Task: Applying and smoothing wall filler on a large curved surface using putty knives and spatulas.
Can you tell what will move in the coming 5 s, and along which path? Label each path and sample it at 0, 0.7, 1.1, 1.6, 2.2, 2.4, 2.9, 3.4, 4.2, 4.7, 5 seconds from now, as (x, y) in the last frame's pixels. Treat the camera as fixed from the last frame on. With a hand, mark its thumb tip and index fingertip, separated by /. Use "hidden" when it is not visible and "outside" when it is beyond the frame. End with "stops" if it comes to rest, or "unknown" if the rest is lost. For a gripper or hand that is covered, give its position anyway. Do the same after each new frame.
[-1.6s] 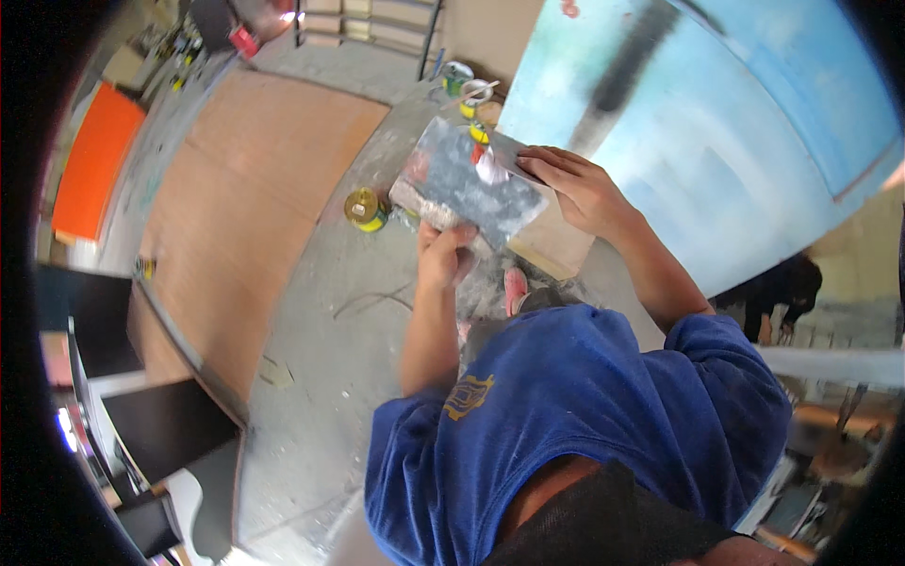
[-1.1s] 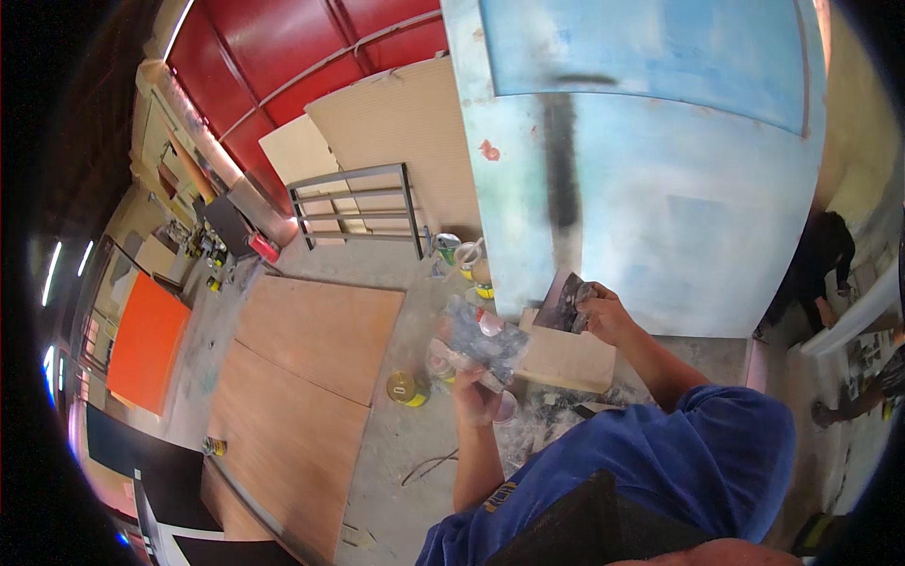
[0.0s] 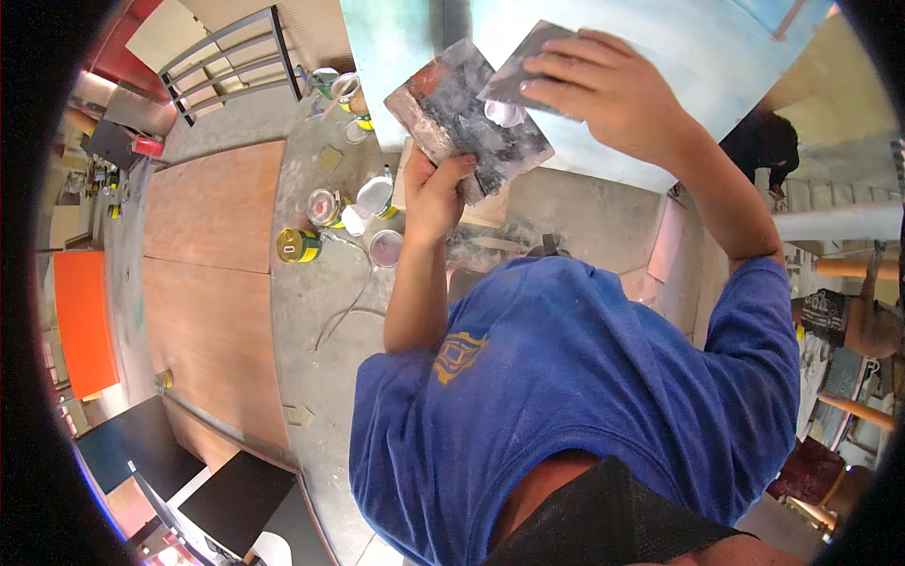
wide filler-stained putty knife with wooden grip: (468, 120) (410, 114) (449, 129) (449, 138) (459, 122) (461, 122) (451, 120) (446, 116) (427, 115) (451, 138) (438, 136)
smaller steel putty knife with dark grip: (534, 69) (552, 131) (538, 129) (515, 126) (527, 74) (524, 65) (499, 89) (528, 76) (545, 144) (532, 141) (511, 162)
left hand: (466, 161)/(460, 119) (422, 153)/(408, 126) (453, 168)/(457, 151) (448, 173)/(443, 133) (457, 152)/(452, 121) (458, 150)/(452, 117) (452, 146)/(448, 116) (441, 147)/(434, 115) (431, 153)/(418, 130) (446, 172)/(446, 145) (446, 174)/(441, 136)
right hand: (578, 97)/(541, 90) (566, 127)/(560, 105) unknown

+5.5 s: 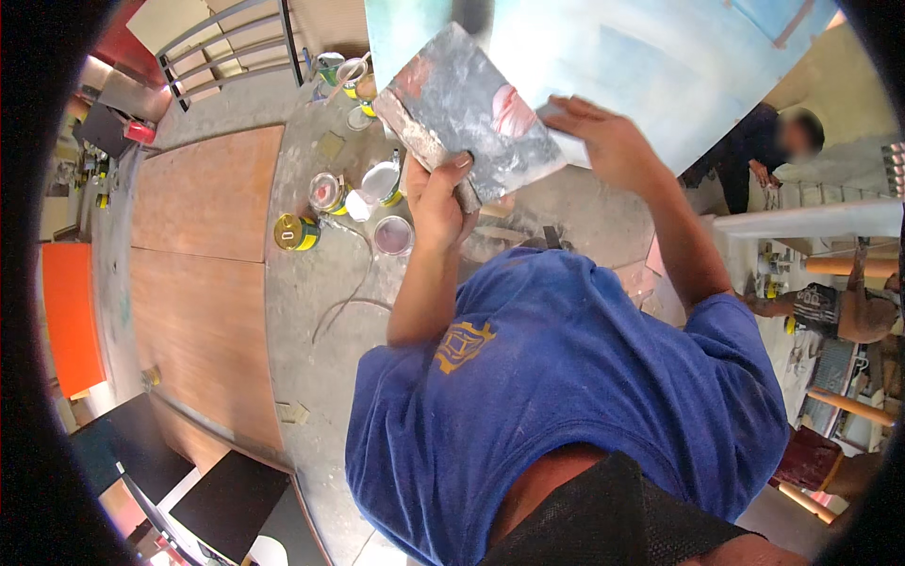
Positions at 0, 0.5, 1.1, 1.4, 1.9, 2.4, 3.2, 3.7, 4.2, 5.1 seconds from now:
wide filler-stained putty knife with wooden grip: (468, 116) (427, 128) (406, 128) (407, 125) (421, 112) (464, 94) (468, 91) (464, 98) (494, 95) (610, 120)
smaller steel putty knife with dark grip: (564, 133) (496, 85) (447, 87) (479, 49) (501, 60) (547, 85) (542, 120) (555, 101) (590, 65) (721, 152)
left hand: (461, 157)/(449, 116) (428, 161)/(420, 126) (404, 159)/(398, 129) (396, 155)/(394, 131) (416, 148)/(407, 117) (447, 129)/(441, 95) (485, 131)/(482, 108) (477, 128)/(465, 103) (500, 133)/(487, 95) (587, 124)/(588, 126)
right hand: (596, 128)/(558, 104) (545, 107)/(498, 102) (501, 95)/(459, 88) (520, 87)/(475, 77) (542, 93)/(509, 78) (578, 103)/(552, 76) (561, 116)/(548, 99) (582, 118)/(563, 102) (621, 98)/(589, 84) (706, 186)/(704, 159)

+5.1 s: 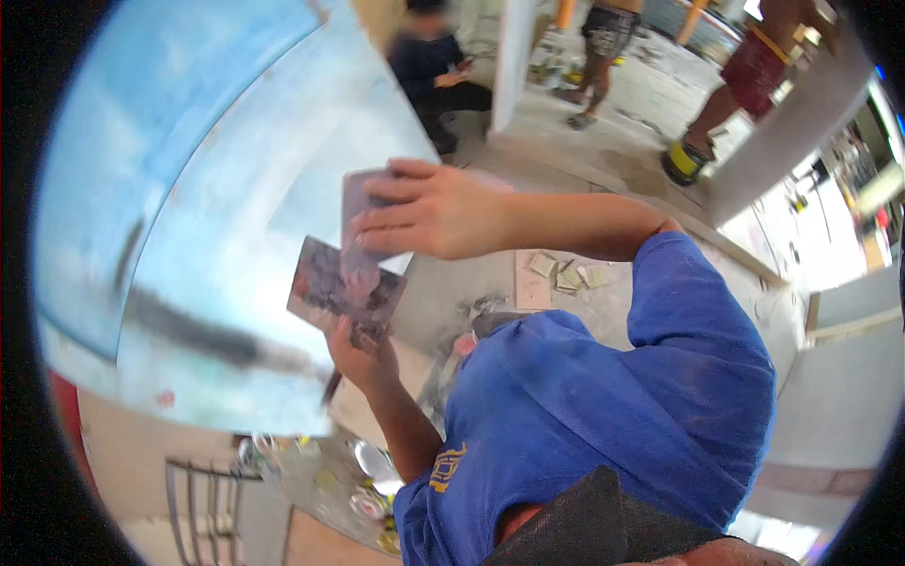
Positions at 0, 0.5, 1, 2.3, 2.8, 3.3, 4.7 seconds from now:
wide filler-stained putty knife with wooden grip: (344, 291) (337, 272) (338, 267) (341, 505) (372, 560) (338, 518) (147, 487)
smaller steel putty knife with dark grip: (375, 215) (384, 264) (474, 242) (311, 477) (322, 540) (295, 501) (151, 348)
left hand: (342, 322)/(347, 313) (335, 298)/(346, 276) (360, 307)/(350, 288) (362, 494)/(345, 513) (401, 552)/(391, 560) (357, 516)/(341, 519) (162, 516)/(155, 498)
right hand: (409, 242)/(379, 241) (411, 291)/(381, 275) (483, 239)/(478, 225) (315, 449)/(312, 481) (304, 497)/(312, 530) (304, 481)/(298, 498) (163, 341)/(148, 330)

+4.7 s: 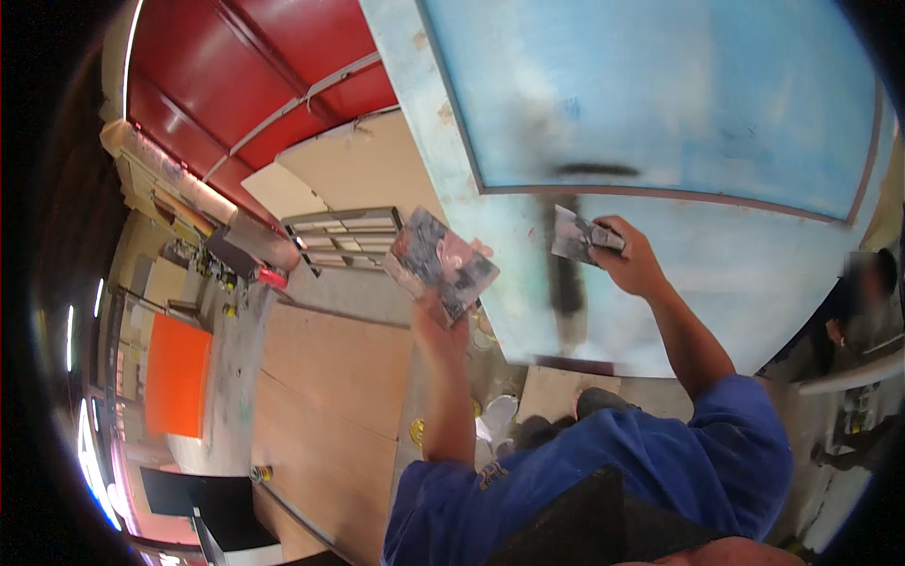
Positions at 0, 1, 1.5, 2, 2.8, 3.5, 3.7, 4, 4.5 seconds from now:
wide filler-stained putty knife with wooden grip: (440, 265) (391, 269) (398, 228) (414, 192) (361, 227) (390, 251) (389, 246) (389, 252) (398, 138)
smaller steel putty knife with dark grip: (584, 236) (531, 140) (520, 124) (469, 157) outside outside outside outside (450, 37)
left hand: (425, 292)/(433, 274) (377, 294)/(381, 274) (384, 246)/(392, 230) (406, 209)/(409, 190) (351, 243)/(358, 233) (380, 264)/(385, 258) (379, 260)/(385, 248) (381, 265)/(386, 254) (390, 155)/(391, 142)
right hand: (599, 249)/(596, 228) (545, 137)/(530, 121) (527, 128)/(509, 122) (507, 152)/(471, 157) outside outside outside outside (457, 45)/(451, 29)

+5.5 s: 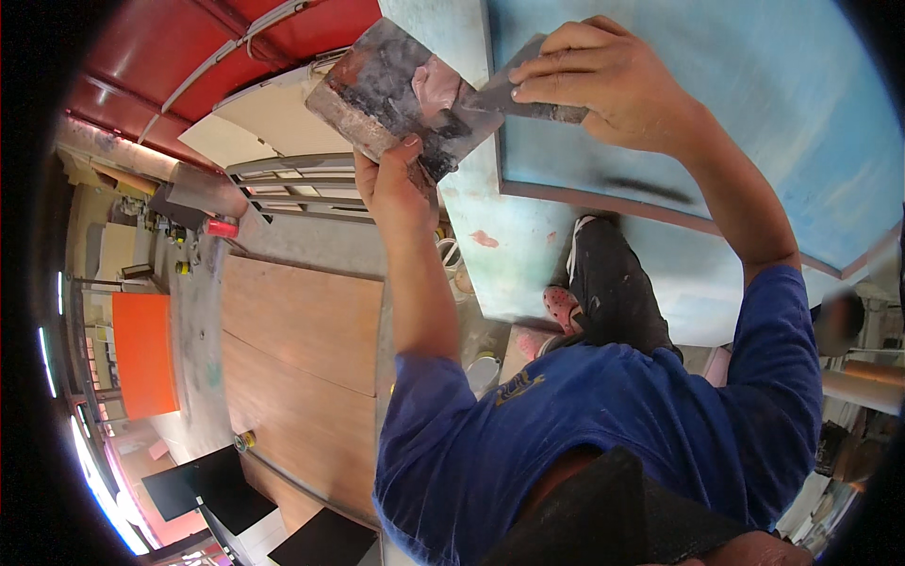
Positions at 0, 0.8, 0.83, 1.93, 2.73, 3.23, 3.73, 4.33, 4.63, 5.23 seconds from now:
wide filler-stained putty knife with wooden grip: (402, 99) (342, 235) (344, 240) (374, 273) (399, 143) (402, 108) (332, 159) (358, 217) (364, 206) (378, 219)
smaller steel putty knife with dark grip: (526, 85) outside outside outside outside (480, 88) outside outside outside outside
left hand: (412, 143)/(387, 109) (336, 258)/(336, 237) (339, 261)/(339, 241) (370, 297)/(371, 277) (382, 188)/(379, 166) (403, 142)/(391, 106) (318, 200)/(316, 169) (346, 244)/(350, 222) (353, 229)/(358, 208) (368, 242)/(374, 223)

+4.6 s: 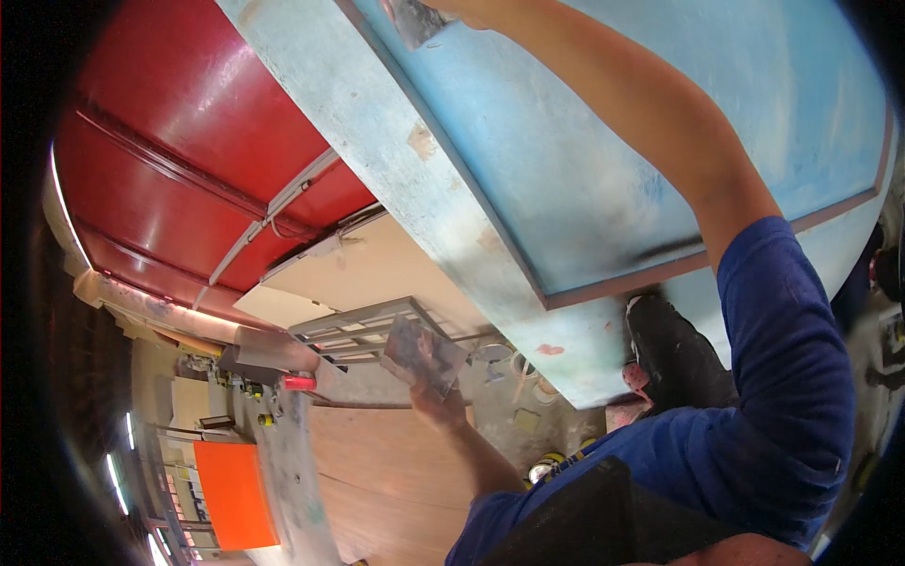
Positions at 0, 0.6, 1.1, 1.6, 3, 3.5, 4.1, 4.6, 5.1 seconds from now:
wide filler-stained putty knife with wooden grip: (423, 355) (439, 362) (444, 373) (453, 370) (482, 302) (374, 347) (435, 379) (449, 379) (463, 365)
smaller steel putty knife with dark grip: (416, 20) (426, 35) (400, 53) (421, 73) (529, 285) (532, 181) (412, 64) (428, 86) (474, 109)
left hand: (418, 377)/(418, 357) (436, 385)/(437, 366) (440, 396)/(442, 378) (449, 391)/(451, 373) (497, 338)/(473, 294) (389, 386)/(366, 357) (432, 406)/(424, 388) (448, 400)/(440, 380) (458, 395)/(453, 376)
right hand: outside (402, 5)/(411, 18) (375, 27)/(382, 24) (415, 39)/(416, 44) (577, 271)/(536, 287) (564, 205)/(533, 169) (397, 63)/(401, 54) (430, 90)/(438, 81) (464, 102)/(462, 99)

